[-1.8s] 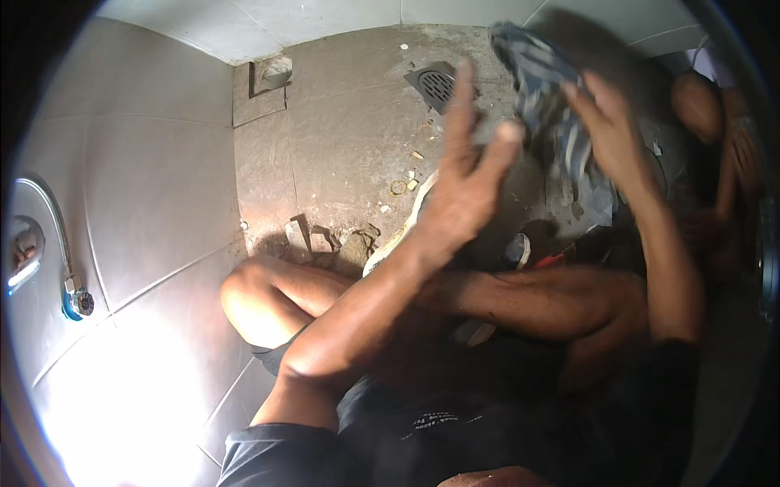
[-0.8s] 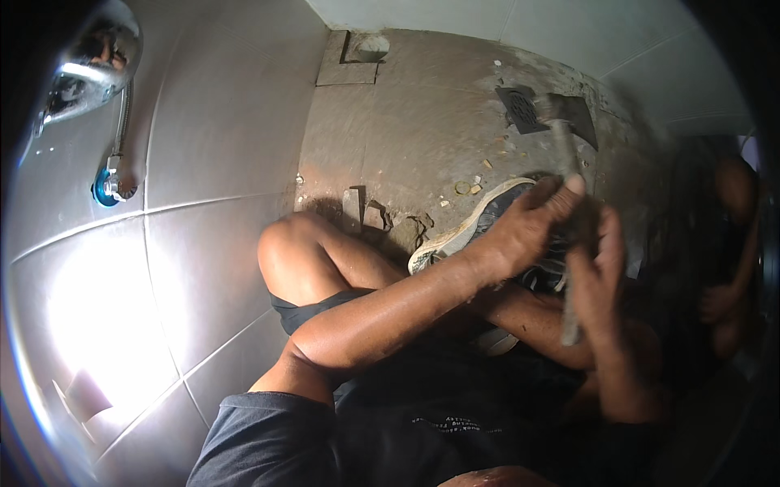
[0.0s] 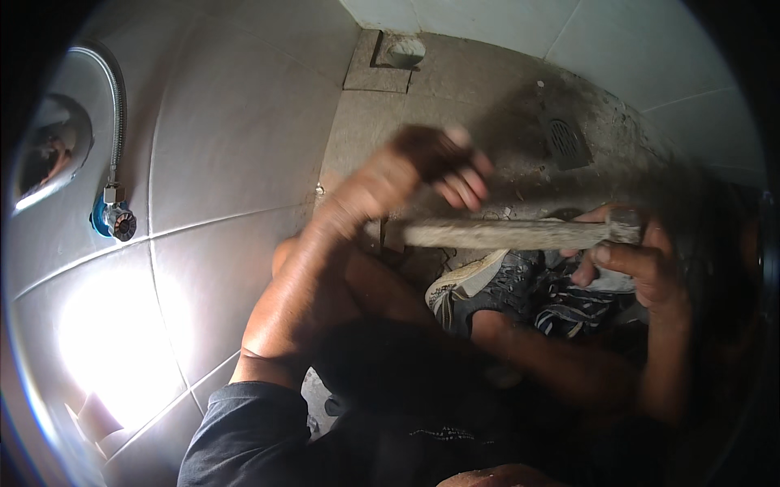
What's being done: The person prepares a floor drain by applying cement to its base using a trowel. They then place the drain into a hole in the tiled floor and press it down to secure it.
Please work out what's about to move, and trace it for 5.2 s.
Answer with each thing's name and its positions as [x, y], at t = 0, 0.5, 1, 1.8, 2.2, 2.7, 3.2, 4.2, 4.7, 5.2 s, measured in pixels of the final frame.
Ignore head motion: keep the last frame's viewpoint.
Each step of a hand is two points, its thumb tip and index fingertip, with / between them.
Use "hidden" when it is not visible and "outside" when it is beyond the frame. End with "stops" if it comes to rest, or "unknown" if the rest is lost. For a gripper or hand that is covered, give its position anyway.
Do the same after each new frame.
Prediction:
wooden-handled hammer: [524, 234] [479, 80] [428, 61] [433, 71] [435, 89] [461, 93] [462, 97] stops
left hand: [466, 124]/[484, 168] [401, 89]/[388, 70] [400, 90]/[385, 71] [385, 106]/[367, 83] [383, 108]/[367, 83] [384, 110]/[371, 83] [384, 110]/[371, 83] [389, 106]/[378, 84] stops
right hand: [601, 255]/[580, 222] [505, 117]/[510, 99] [447, 82]/[453, 71] [457, 95]/[461, 84] [467, 108]/[468, 94] [498, 124]/[498, 104] [502, 132]/[502, 113] stops

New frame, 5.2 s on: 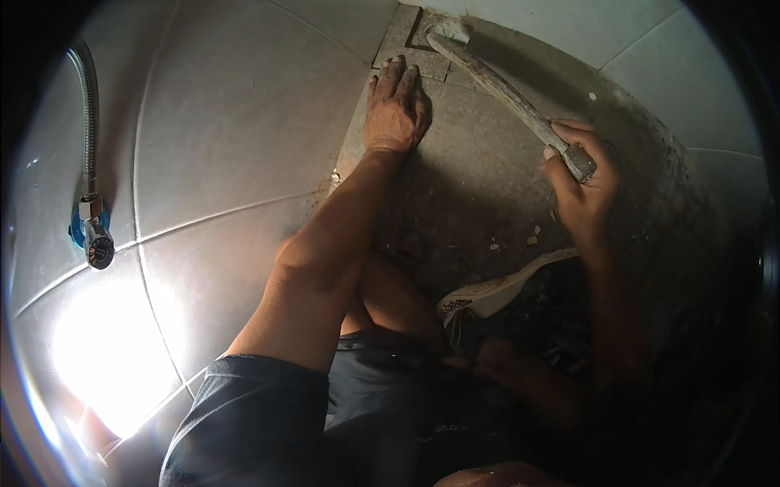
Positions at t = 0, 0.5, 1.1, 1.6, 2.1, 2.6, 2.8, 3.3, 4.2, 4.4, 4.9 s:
wooden-handled hammer: [516, 103] [515, 102] [494, 84] [489, 82] [478, 82] [508, 84] [515, 89] [504, 90] [496, 101] stops
left hand: [422, 93]/[413, 65] [418, 93]/[410, 65] [421, 94]/[413, 64] [421, 94]/[403, 64] [421, 94]/[402, 64] [426, 92]/[417, 61] [423, 92]/[415, 63] [422, 93]/[415, 63] [419, 94]/[395, 71] [415, 93]/[388, 65] [426, 99]/[413, 67]
right hand: [550, 153]/[555, 132] [554, 150]/[558, 129] [525, 114]/[525, 100] [524, 117]/[524, 100] [512, 116]/[513, 97] [541, 122]/[540, 103] [551, 133]/[552, 112] [540, 134]/[542, 114] [531, 138]/[532, 117] stops

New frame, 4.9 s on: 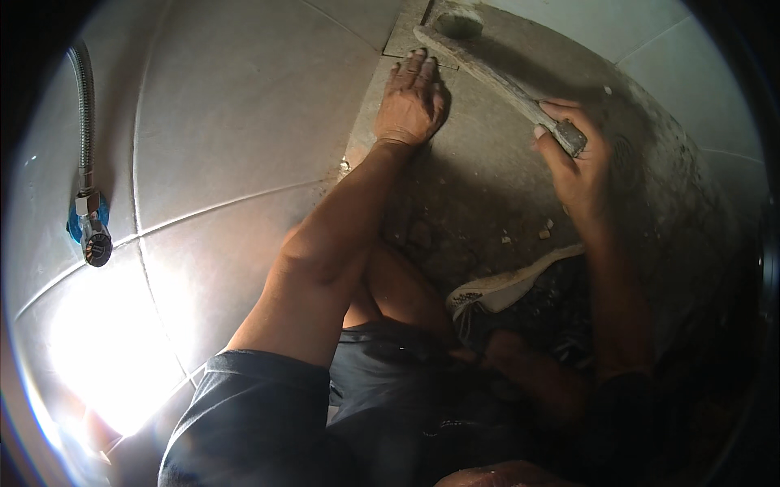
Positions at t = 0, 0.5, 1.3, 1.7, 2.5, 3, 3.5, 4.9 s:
wooden-handled hammer: [503, 86] [506, 92] [518, 100] [501, 129] [506, 81] [505, 91] [513, 118] [540, 184]
left hand: [436, 88]/[422, 55] [429, 81]/[406, 49] [428, 80]/[410, 48] [453, 89]/[446, 56] unknown
right hand: [540, 129]/[543, 109] [543, 137]/[545, 117] [545, 169]/[545, 132] [487, 218]/[479, 192] [539, 130]/[541, 114] [539, 142]/[539, 129] [484, 199]/[482, 172] outside

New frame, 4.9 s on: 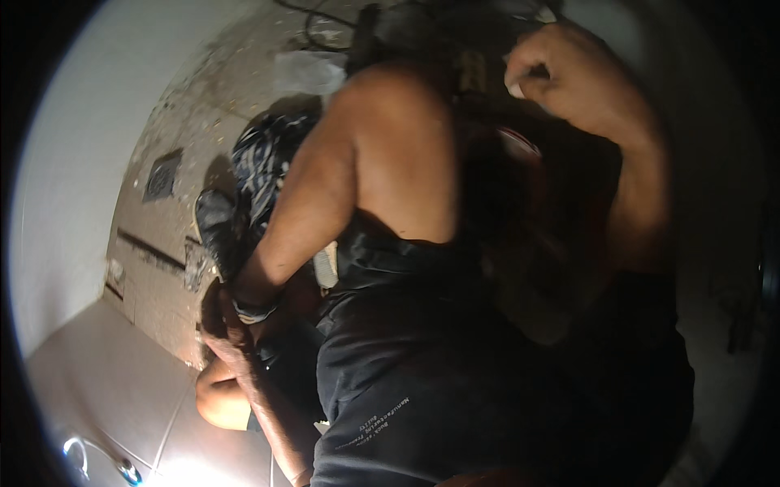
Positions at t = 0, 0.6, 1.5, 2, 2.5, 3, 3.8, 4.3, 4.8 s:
wooden-handled trowel: hidden [519, 195] [504, 207] [505, 201] [503, 188] [503, 188] [503, 188] [503, 188] hidden
left hand: [221, 293]/[214, 279] [201, 235]/[192, 220] [246, 237]/[239, 227] [240, 234]/[234, 223] [150, 250]/[150, 245] [134, 294]/[135, 290] [132, 314]/[134, 314] [141, 307]/[139, 304] [181, 277]/[177, 271]
right hand: [520, 80]/[520, 80] [534, 209]/[536, 205] [520, 210]/[535, 215] [517, 211]/[526, 208] [587, 203]/[591, 213] [584, 212]/[587, 216] [604, 214]/[600, 218] [582, 148]/[562, 155] [540, 193]/[541, 187]

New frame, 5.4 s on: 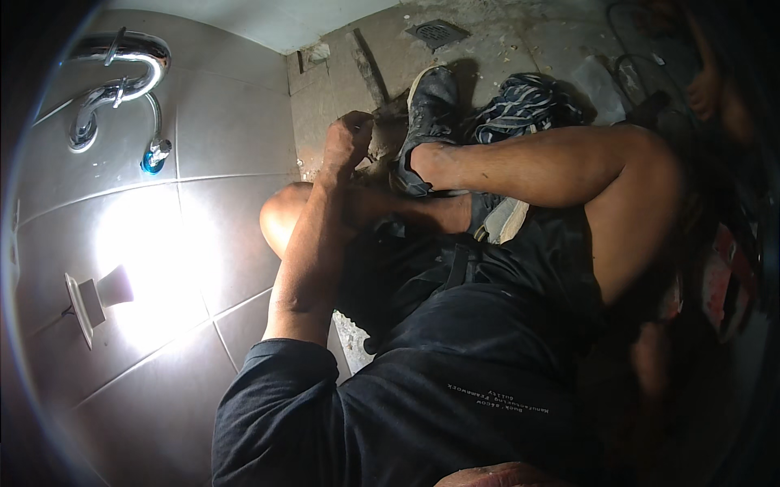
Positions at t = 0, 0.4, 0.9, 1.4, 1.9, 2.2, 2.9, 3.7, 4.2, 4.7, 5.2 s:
wooden-handled trowel: hidden hidden hidden [628, 320] [627, 312] [630, 304] [642, 289] [654, 328] [638, 339] [626, 371] [624, 386]
red bucket of cement: [664, 290] [664, 290] [664, 290] [664, 290] [664, 290] [664, 290] [664, 290] [664, 290] [664, 290] [664, 290] [639, 307]
left hand: [370, 122]/[371, 119] [390, 113]/[387, 116] [363, 120]/[360, 124] [354, 119]/[351, 124] [346, 119]/[344, 125] [348, 121]/[346, 127] [352, 120]/[349, 126] [414, 68]/[402, 77] [519, 90]/[520, 79] [611, 332]/[616, 318] [604, 299]/[605, 293]
right hand: [655, 333]/[662, 322] [644, 358]/[649, 352] [629, 334]/[633, 331] [629, 342]/[635, 332] [642, 326]/[640, 319] [648, 316]/[646, 311] [654, 311]/[656, 301] [644, 357]/[655, 346] [642, 373]/[646, 369] [628, 387]/[624, 393] [619, 395]/[614, 401]

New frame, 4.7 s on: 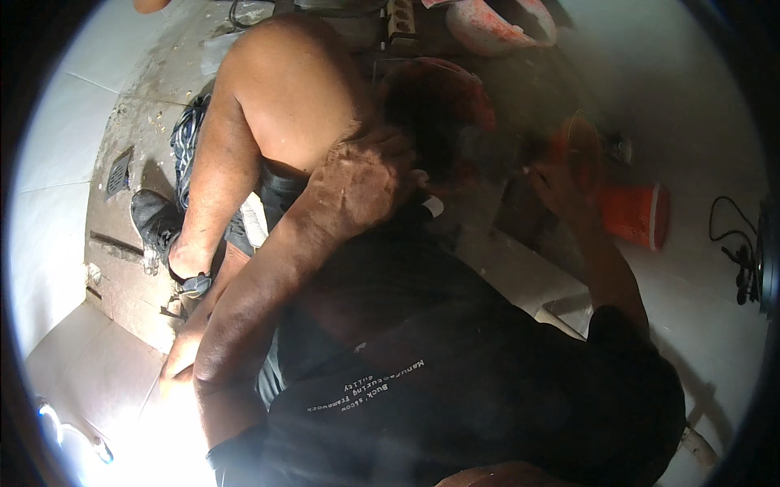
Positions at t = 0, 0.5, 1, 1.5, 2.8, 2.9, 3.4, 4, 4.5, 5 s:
wooden-handled trowel: [512, 164] [531, 172] [511, 167] hidden [166, 8] [134, 76] [210, 7] [165, 64] [171, 56] [177, 67]
red bucket of cement: [433, 122] [438, 121] [428, 121] [457, 99] [124, 171] [126, 171] [142, 117] [140, 109] [138, 117] [139, 104]
left hand: [416, 174]/[408, 160] [398, 159]/[397, 152] [392, 158]/[389, 153] [436, 110]/[434, 79] [62, 309]/[114, 215] [67, 250]/[107, 189] [128, 150]/[124, 145] [116, 135]/[118, 126] [113, 136]/[117, 127] [107, 127]/[114, 117]
right hand: [529, 170]/[535, 177] [535, 183]/[539, 190] [521, 187]/[524, 174] [537, 147]/[526, 147] unknown

